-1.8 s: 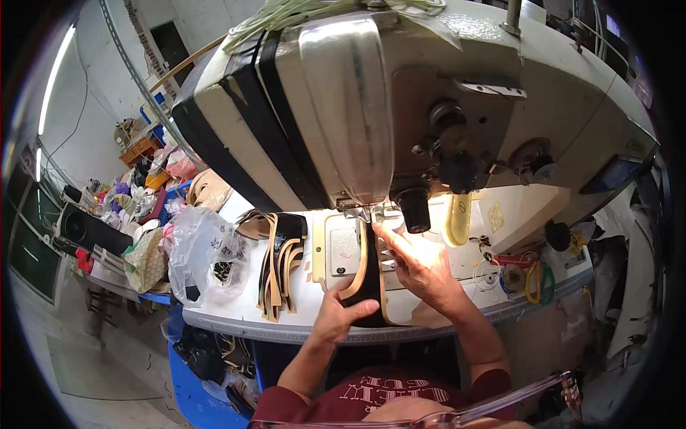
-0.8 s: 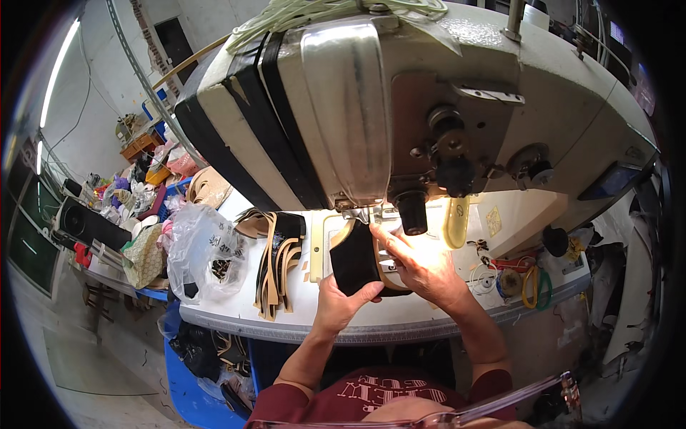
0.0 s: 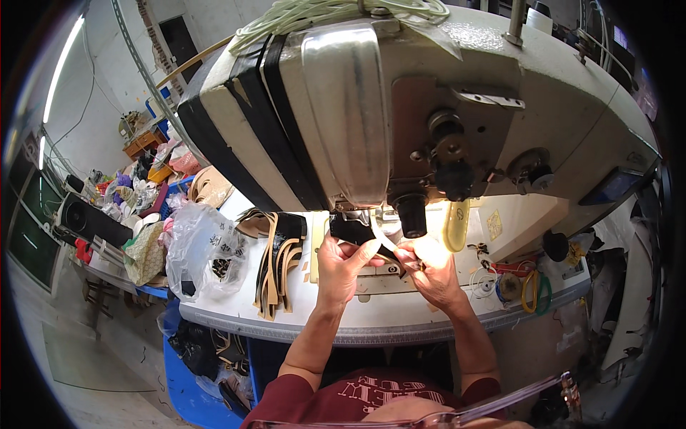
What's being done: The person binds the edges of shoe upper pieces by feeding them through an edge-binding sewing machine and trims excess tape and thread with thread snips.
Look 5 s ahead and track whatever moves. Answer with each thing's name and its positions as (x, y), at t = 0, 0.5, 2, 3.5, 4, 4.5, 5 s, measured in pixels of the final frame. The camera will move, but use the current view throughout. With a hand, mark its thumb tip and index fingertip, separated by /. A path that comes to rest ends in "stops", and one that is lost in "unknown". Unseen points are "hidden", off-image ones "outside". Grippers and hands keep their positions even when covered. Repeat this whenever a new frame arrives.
thread snips: (421, 265) (421, 267) (403, 261) (377, 317) (376, 318) (378, 318) (385, 315)
left hand: (375, 243)/(367, 226) (376, 240)/(356, 233) (368, 238)/(364, 252) (314, 168)/(315, 161) (298, 187)/(294, 182) (308, 193)/(301, 189) (308, 184)/(300, 178)
right hand: (401, 256)/(401, 250) (398, 261)/(400, 255) (382, 254)/(382, 242) (384, 319)/(385, 312) (382, 319)/(384, 313) (384, 319)/(384, 311) (388, 313)/(388, 308)

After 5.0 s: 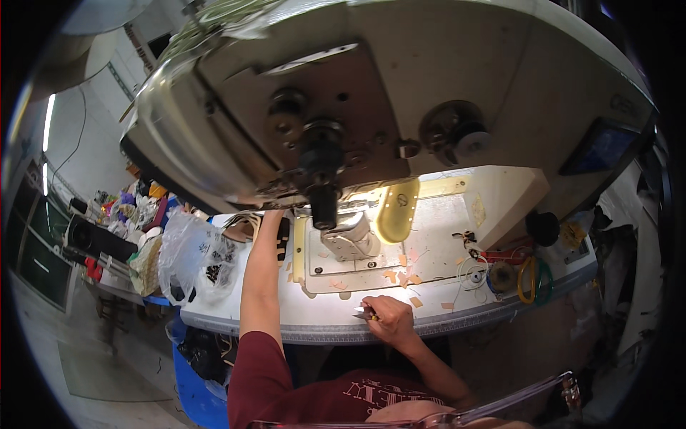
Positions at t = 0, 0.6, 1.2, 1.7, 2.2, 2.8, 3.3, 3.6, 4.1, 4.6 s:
black shoe upper with tan edging: hidden (312, 204) (319, 199) (298, 198) stops
thread snips: (367, 313) (374, 311) (379, 311) (387, 283) (411, 291) (389, 311) (498, 328) (508, 338) (468, 345) (398, 238)
bunch of tan tape scraps: (404, 278) (404, 278) (404, 278) (397, 285) (391, 291) (376, 301) hidden hidden hidden hidden
left hand: (293, 187)/(286, 181) (298, 182)/(292, 178) (309, 183)/(306, 177) (331, 254)/(320, 231) (382, 311)/(368, 277) unknown
right hand: (370, 311)/(369, 305) (372, 306)/(372, 302) (374, 305)/(375, 302) (389, 281)/(388, 263) (414, 291)/(413, 275) (395, 312)/(387, 297) (493, 323)/(491, 314) (504, 344)/(501, 337) (471, 335)/(469, 329) (397, 198)/(393, 200)

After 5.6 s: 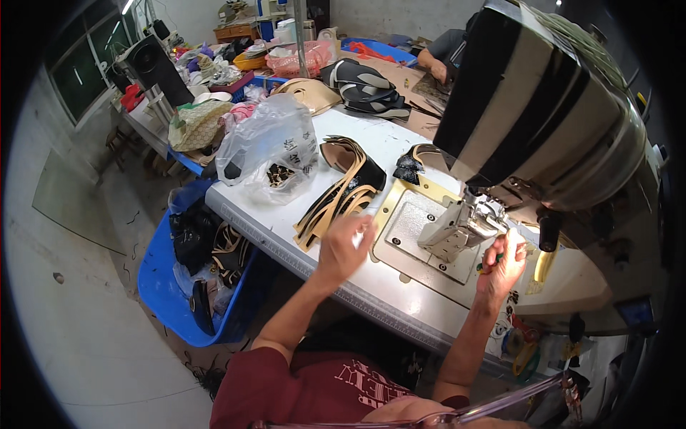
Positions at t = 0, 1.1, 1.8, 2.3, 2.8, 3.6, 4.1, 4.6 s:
black shoe upper with tan edging: (364, 176) (361, 172) (363, 170) (364, 162) (361, 115) (436, 251) (441, 218) (441, 214)
thread snips: (499, 255) (449, 294) (433, 299) (431, 301) (435, 300) (478, 283) (489, 288) (494, 288)
left hand: (375, 228)/(370, 220) (352, 180)/(346, 173) (349, 186)/(346, 178) (357, 180)/(355, 169) (360, 144)/(331, 125) (455, 290)/(458, 292) (455, 236)/(463, 242) (460, 232)/(466, 239)
right hand: (514, 232)/(506, 242) (435, 280)/(436, 287) (417, 290)/(417, 295) (415, 295)/(415, 300) (416, 294)/(416, 297) (466, 268)/(466, 268) (472, 275)/(474, 268) (474, 275)/(472, 265)

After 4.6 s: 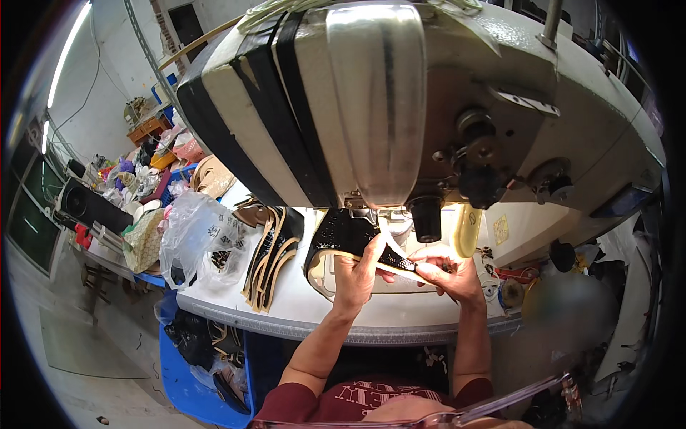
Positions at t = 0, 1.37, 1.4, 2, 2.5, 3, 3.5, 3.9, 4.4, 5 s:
black shoe upper with tan edging: (347, 234) (372, 234) (371, 234) (372, 235) (372, 234) (370, 219) (372, 231) stops
thread snips: (447, 267) hidden hidden (399, 301) (394, 304) hidden hidden hidden hidden (437, 274)
small metal buckle with black loop: hidden hidden hidden hidden hidden hidden hidden (487, 259) (455, 266) (407, 274)
left hand: (379, 238)/(390, 239) (373, 248)/(373, 269) (374, 251)/(373, 269) (374, 258)/(378, 274) (371, 253)/(382, 264) (369, 228)/(379, 246) (350, 247)/(361, 264) (360, 270)/(362, 283) (380, 284)/(381, 287) (398, 280)/(401, 276)
right hand: (418, 267)/(413, 257) (392, 287)/(389, 261) (391, 288)/(388, 262) (377, 288)/(381, 256) (375, 290)/(385, 256) (381, 268)/(382, 235) (437, 284)/(439, 275) (486, 270)/(491, 261) (442, 258)/(443, 250) (414, 269)/(419, 265)

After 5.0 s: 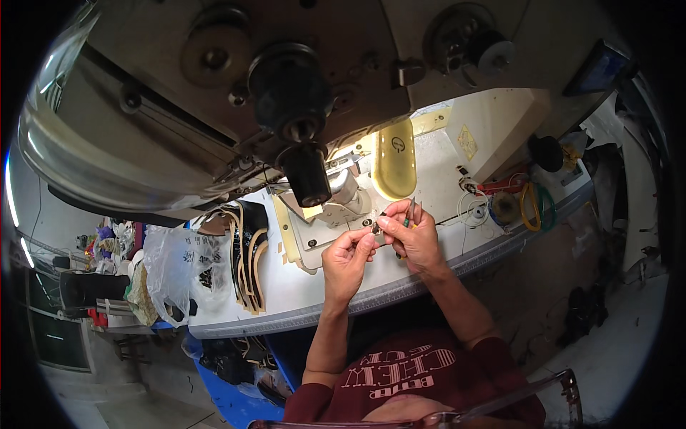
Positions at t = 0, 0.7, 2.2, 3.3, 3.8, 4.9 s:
thread snips: (409, 216) (395, 232) (413, 225) (401, 237) (388, 249) (404, 247)
small metal buckle with black loop: (377, 226) (362, 224) (377, 241) (367, 237) (353, 239) (367, 244)
left hand: (370, 236)/(373, 231) (352, 234)/(360, 232) (384, 253)/(376, 234) (367, 251)/(364, 235) (352, 245)/(355, 237) (358, 252)/(363, 245)
right hand: (382, 219)/(387, 213) (372, 237)/(371, 222) (385, 230)/(390, 216) (373, 246)/(372, 246) (366, 252)/(365, 242) (377, 250)/(376, 238)

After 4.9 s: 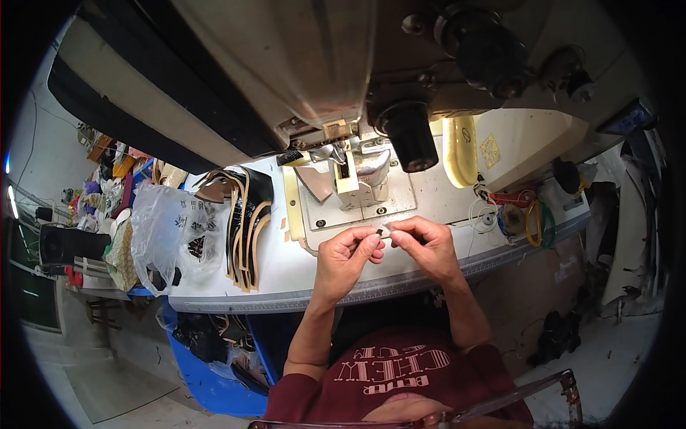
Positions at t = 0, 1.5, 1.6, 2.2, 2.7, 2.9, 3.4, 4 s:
thread snips: (419, 240) (413, 242) (414, 243) (409, 224) (395, 188) (391, 187) (388, 181) (389, 180)
small metal buckle with black loop: (383, 232) (379, 237) (375, 236) (368, 216) (356, 181) (351, 179) stops
left hand: (374, 239)/(377, 232) (371, 239)/(378, 236) (371, 236)/(377, 232) (328, 205)/(348, 196) (343, 189)/(346, 190) (343, 184)/(338, 176) (338, 189)/(332, 175) (342, 172)/(345, 190)
right hand: (393, 239)/(391, 227) (387, 240)/(387, 225) (389, 241)/(388, 229) (374, 225)/(370, 221) (362, 188)/(357, 191) (357, 186)/(352, 194) (352, 180)/(346, 193) (353, 181)/(349, 195)

